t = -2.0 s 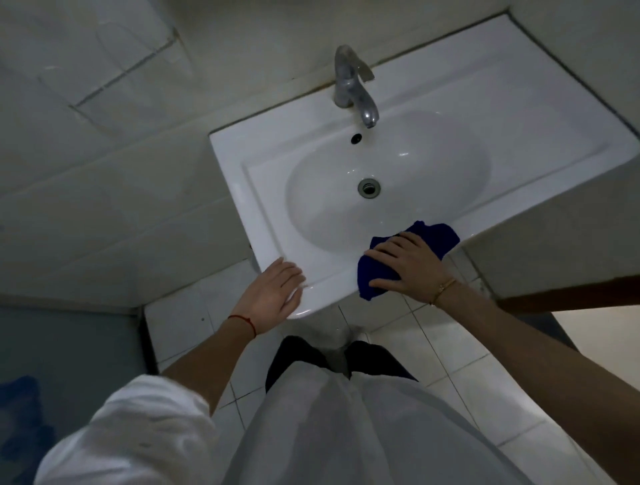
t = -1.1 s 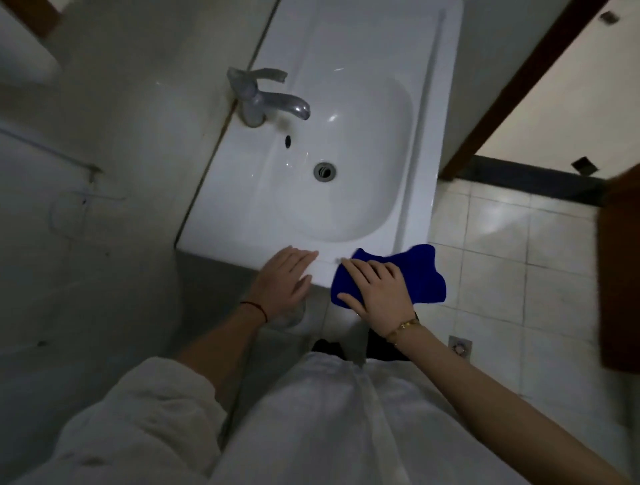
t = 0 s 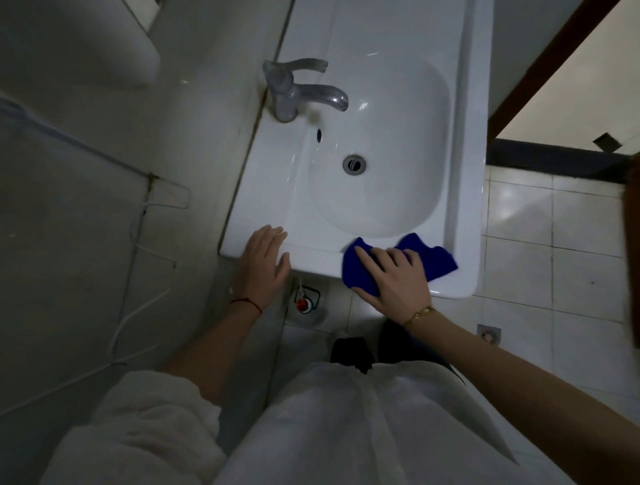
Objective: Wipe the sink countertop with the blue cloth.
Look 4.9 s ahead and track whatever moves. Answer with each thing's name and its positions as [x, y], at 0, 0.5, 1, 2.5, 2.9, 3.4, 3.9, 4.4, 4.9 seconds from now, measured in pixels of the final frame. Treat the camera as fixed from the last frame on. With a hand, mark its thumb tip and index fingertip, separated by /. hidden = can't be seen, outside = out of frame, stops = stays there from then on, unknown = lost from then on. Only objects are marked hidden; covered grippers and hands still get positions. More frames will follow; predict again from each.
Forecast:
small blue cloth: [396, 263] [373, 259] [346, 255] [345, 255] [367, 258] [391, 265] [355, 257] [324, 252] [414, 268]
left hand: [284, 255]/[284, 237] [254, 249]/[248, 226] [256, 248]/[249, 225] [267, 253]/[250, 229] [259, 256]/[246, 233] [258, 254]/[247, 231] [260, 253]/[247, 230] [270, 255]/[252, 229] [292, 262]/[278, 236]
right hand: [356, 286]/[365, 248] [339, 283]/[346, 245] [317, 281]/[322, 242] [314, 281]/[316, 240] [330, 281]/[337, 242] [357, 285]/[361, 247] [326, 282]/[331, 243] [293, 275]/[298, 235] [372, 287]/[382, 249]

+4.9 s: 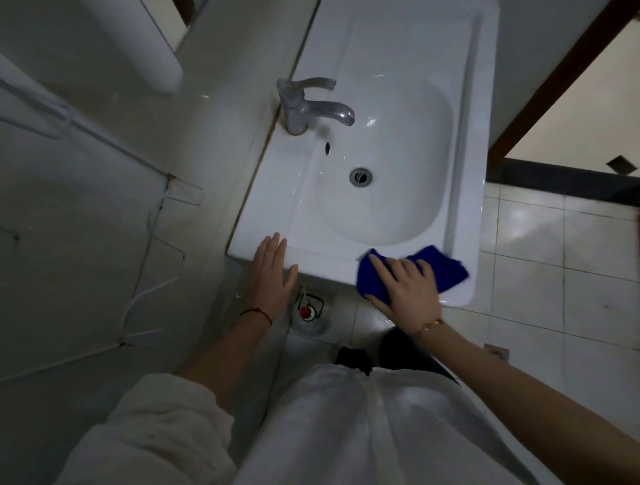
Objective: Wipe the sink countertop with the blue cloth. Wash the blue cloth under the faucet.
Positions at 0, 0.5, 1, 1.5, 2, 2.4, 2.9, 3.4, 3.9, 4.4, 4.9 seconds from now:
small blue cloth: [410, 274] [419, 274] [363, 264] [321, 253] [359, 263] [402, 272] [462, 260] [468, 207] [467, 168] [473, 129] [392, 120]
left hand: [293, 264]/[281, 239] [270, 261]/[255, 236] [266, 261]/[252, 236] [267, 258]/[252, 233] [284, 262]/[266, 238] [320, 270]/[305, 248] [408, 275]/[385, 266] [467, 268]/[435, 270] [453, 258]/[432, 259] [426, 202]/[409, 203] [357, 105]/[337, 117]
right hand: [369, 291]/[380, 256] [382, 295]/[391, 259] [335, 287]/[339, 248] [292, 275]/[297, 239] [326, 283]/[334, 246] [379, 299]/[378, 257] [475, 308]/[440, 270] [486, 246]/[447, 223] [485, 195]/[454, 183] [477, 141]/[452, 139] [393, 125]/[371, 119]

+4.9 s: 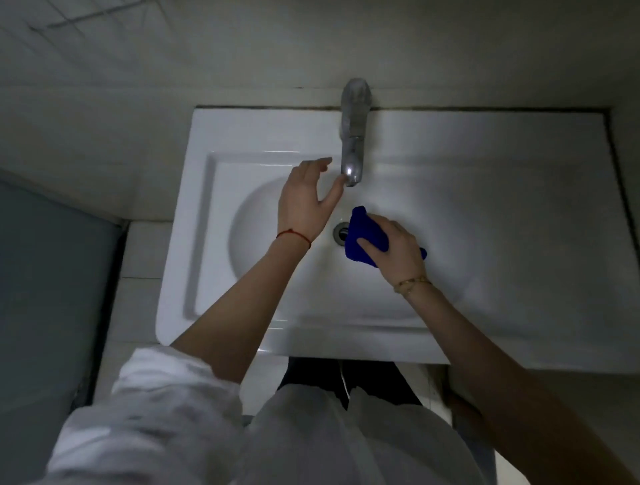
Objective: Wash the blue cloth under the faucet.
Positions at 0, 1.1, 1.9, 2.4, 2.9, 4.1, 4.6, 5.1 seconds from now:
small blue cloth: [372, 239] [350, 215] [349, 218] [344, 214] [343, 223] [347, 220] [345, 208] [345, 216]
left hand: [341, 177]/[328, 162] [351, 125]/[346, 138] [338, 201]/[344, 205] [348, 197]/[342, 207] [331, 204]/[325, 196] [339, 198]/[342, 204] [331, 194]/[336, 203] [341, 198]/[340, 207]
right hand: [361, 239]/[370, 215] [340, 210]/[352, 192] [355, 199]/[360, 195] [354, 201]/[349, 225] [353, 205]/[360, 209] [349, 198]/[349, 205] [354, 204]/[351, 212] [348, 199]/[350, 209]

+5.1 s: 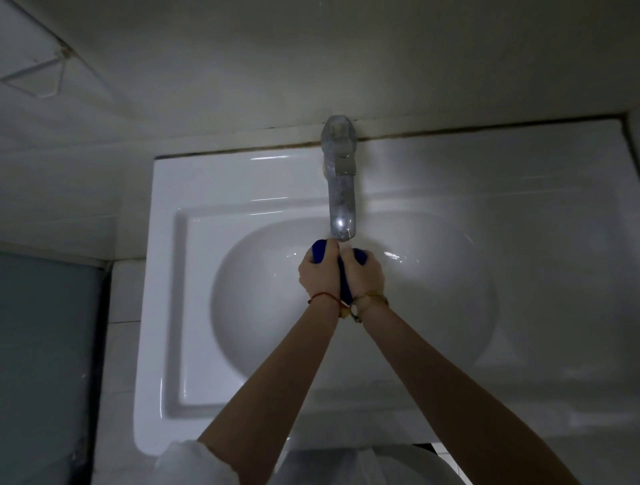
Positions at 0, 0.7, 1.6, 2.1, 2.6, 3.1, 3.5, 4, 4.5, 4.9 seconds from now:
small blue cloth: [341, 266] [341, 267] [340, 264] [340, 258] [339, 260] [339, 252] [338, 261] [340, 253] [344, 266] [339, 255]
left hand: [333, 245]/[334, 259] [320, 245]/[329, 255] [329, 248]/[335, 257] [339, 245]/[335, 251] [325, 236]/[332, 252] [329, 238]/[329, 251] [317, 226]/[331, 248] [331, 239]/[337, 246] [328, 237]/[333, 248] [326, 237]/[331, 254]
right hand: [342, 245]/[345, 255] [349, 240]/[353, 249] [346, 245]/[352, 251] [346, 241]/[344, 259] [347, 242]/[349, 256] [347, 243]/[346, 259] [349, 240]/[350, 258] [346, 244]/[348, 259] [351, 236]/[353, 247] [342, 241]/[345, 259]

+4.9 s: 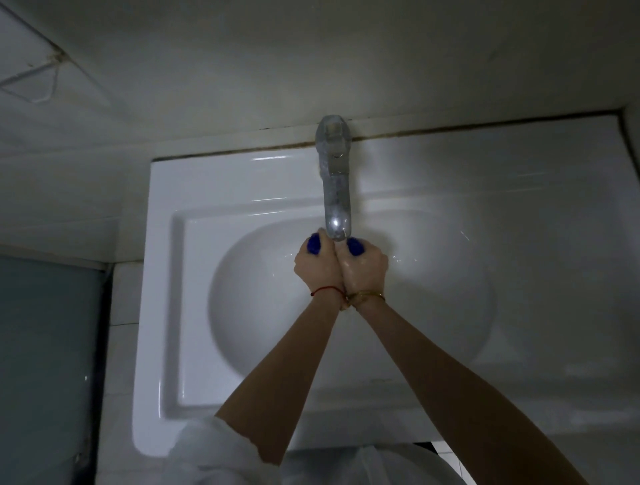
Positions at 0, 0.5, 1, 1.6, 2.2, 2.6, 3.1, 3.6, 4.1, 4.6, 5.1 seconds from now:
small blue cloth: [336, 255] [345, 257] [336, 257] [345, 272] [339, 286] [332, 287] [322, 284] [326, 293] [322, 289] [331, 313] [286, 343]
chrome faucet lever: [337, 147] [337, 147] [337, 147] [338, 149] [336, 161] stops
left hand: [323, 236]/[328, 254] [337, 240]/[337, 250] [319, 241]/[327, 256] [336, 245]/[329, 256] [321, 255]/[324, 262] [325, 260]/[324, 277] [306, 271]/[302, 293] [297, 261]/[321, 269] [309, 265]/[310, 291] [304, 285]/[311, 311] [265, 332]/[268, 320]
right hand: [339, 241]/[342, 258] [349, 231]/[350, 251] [345, 247]/[345, 263] [342, 193]/[344, 150] [366, 253]/[364, 273] [333, 252]/[334, 279] [333, 276]/[330, 296] [335, 249]/[328, 270] [336, 272]/[325, 299] [338, 287]/[336, 318] [285, 325]/[285, 316]

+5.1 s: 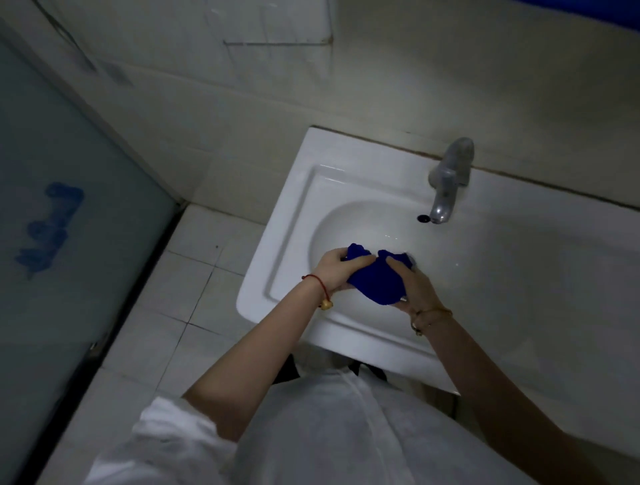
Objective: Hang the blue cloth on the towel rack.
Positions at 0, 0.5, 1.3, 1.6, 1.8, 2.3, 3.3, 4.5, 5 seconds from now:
small blue cloth: [379, 275] [183, 278] outside outside outside outside outside outside outside
left hand: [375, 257]/[368, 257] [175, 253]/[185, 249] outside outside outside outside outside outside unknown
right hand: [385, 261]/[384, 258] [196, 265]/[204, 272] outside outside outside outside outside outside unknown

